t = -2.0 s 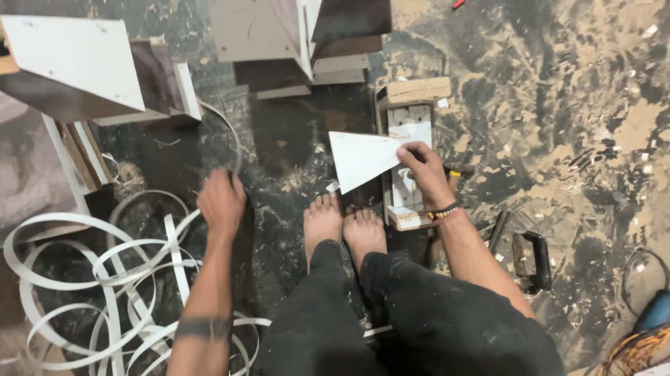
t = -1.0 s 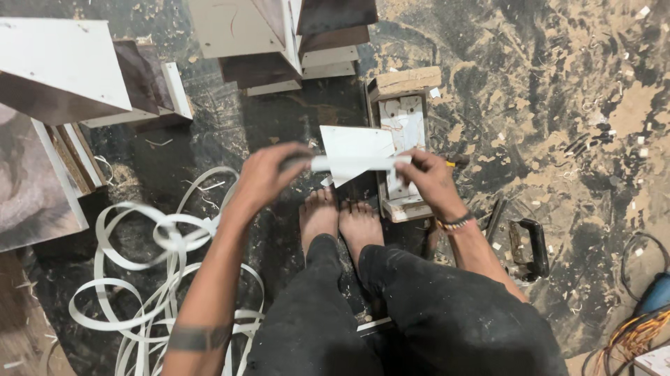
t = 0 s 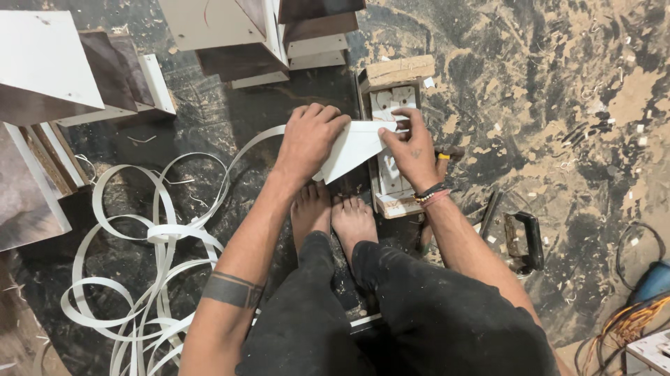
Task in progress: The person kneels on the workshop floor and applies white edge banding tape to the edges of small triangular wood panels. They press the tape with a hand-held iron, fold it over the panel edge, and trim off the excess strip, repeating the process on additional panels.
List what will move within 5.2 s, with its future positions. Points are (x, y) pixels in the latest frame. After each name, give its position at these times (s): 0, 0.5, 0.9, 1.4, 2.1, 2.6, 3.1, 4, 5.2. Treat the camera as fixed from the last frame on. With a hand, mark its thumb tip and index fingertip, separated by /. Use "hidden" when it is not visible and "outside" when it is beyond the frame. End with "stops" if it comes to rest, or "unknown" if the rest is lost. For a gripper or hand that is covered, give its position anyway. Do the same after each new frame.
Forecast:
white and brown triangular wood piece: (352, 148) (354, 148) (354, 148) (354, 149) (352, 146) (347, 152) (338, 151) (335, 148) (328, 155)
long white edge banding tape: (170, 234) (174, 234) (171, 235) (166, 238) (154, 239) (154, 238) (152, 242) (148, 242) (140, 275)
black-handled iron: (515, 237) (515, 237) (515, 237) (515, 237) (429, 152) (401, 141) (383, 133) (371, 144) (331, 134)
left hand: (334, 131)/(345, 120) (334, 132)/(345, 121) (331, 132)/(345, 123) (333, 129)/(347, 122) (336, 127)/(346, 126) (340, 128)/(350, 123) (321, 130)/(325, 122) (320, 127)/(319, 116) (316, 120)/(304, 83)
right hand: (382, 131)/(390, 123) (382, 134)/(382, 122) (405, 139)/(412, 118) (526, 234)/(524, 231) (435, 149)/(444, 137) (403, 141)/(420, 123) (384, 137)/(399, 117) (373, 124)/(397, 116) (331, 91)/(359, 79)

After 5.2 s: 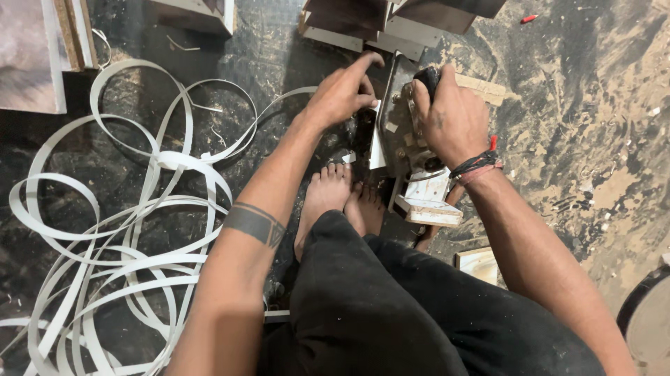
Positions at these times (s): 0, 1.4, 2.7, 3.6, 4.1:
white and brown triangular wood piece: (375, 141) (376, 141) (392, 135) (400, 141) (398, 139)
long white edge banding tape: (162, 193) (163, 178) stops
black-handled iron: (410, 123) (414, 123) (451, 137) (497, 264) (535, 260)
left hand: (373, 103)/(379, 63) (358, 109)/(360, 95) (381, 110)/(383, 94) (382, 118)/(392, 108) (381, 117)/(385, 101)
right hand: (416, 83)/(443, 82) (411, 83)/(442, 70) (451, 114)/(476, 111) (499, 253)/(509, 252) (428, 136)/(437, 119)

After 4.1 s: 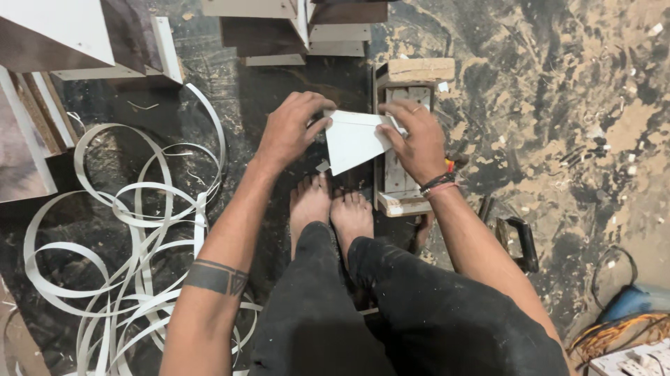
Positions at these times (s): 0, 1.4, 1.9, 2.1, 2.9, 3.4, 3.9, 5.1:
right hand: (384, 128)/(388, 109) (370, 126)/(379, 120) (365, 123)/(377, 119) (346, 100)/(364, 108) (365, 89)/(374, 108) (333, 90)/(356, 105) (370, 83)/(378, 105) (399, 121)/(409, 124)

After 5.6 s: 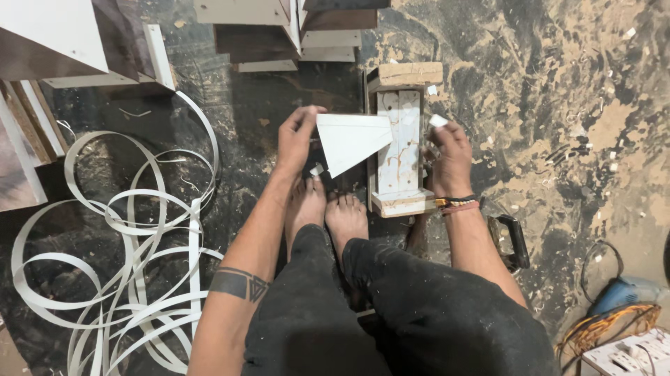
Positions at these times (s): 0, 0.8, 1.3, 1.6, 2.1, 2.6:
white and brown triangular wood piece: (349, 140) (357, 153) (352, 135) stops
long white edge banding tape: (134, 231) (134, 231) (134, 231) (134, 231) (120, 246) (153, 240)
left hand: (316, 110)/(324, 111) (331, 163)/(330, 145) (332, 161)/(328, 131) (281, 153)/(280, 145) (244, 146)/(243, 134) (324, 188)/(326, 175)
right hand: (442, 128)/(441, 130) (403, 139)/(397, 135) (384, 149)/(388, 140) (387, 149)/(391, 139) (385, 149)/(404, 130) (381, 169)/(382, 162)

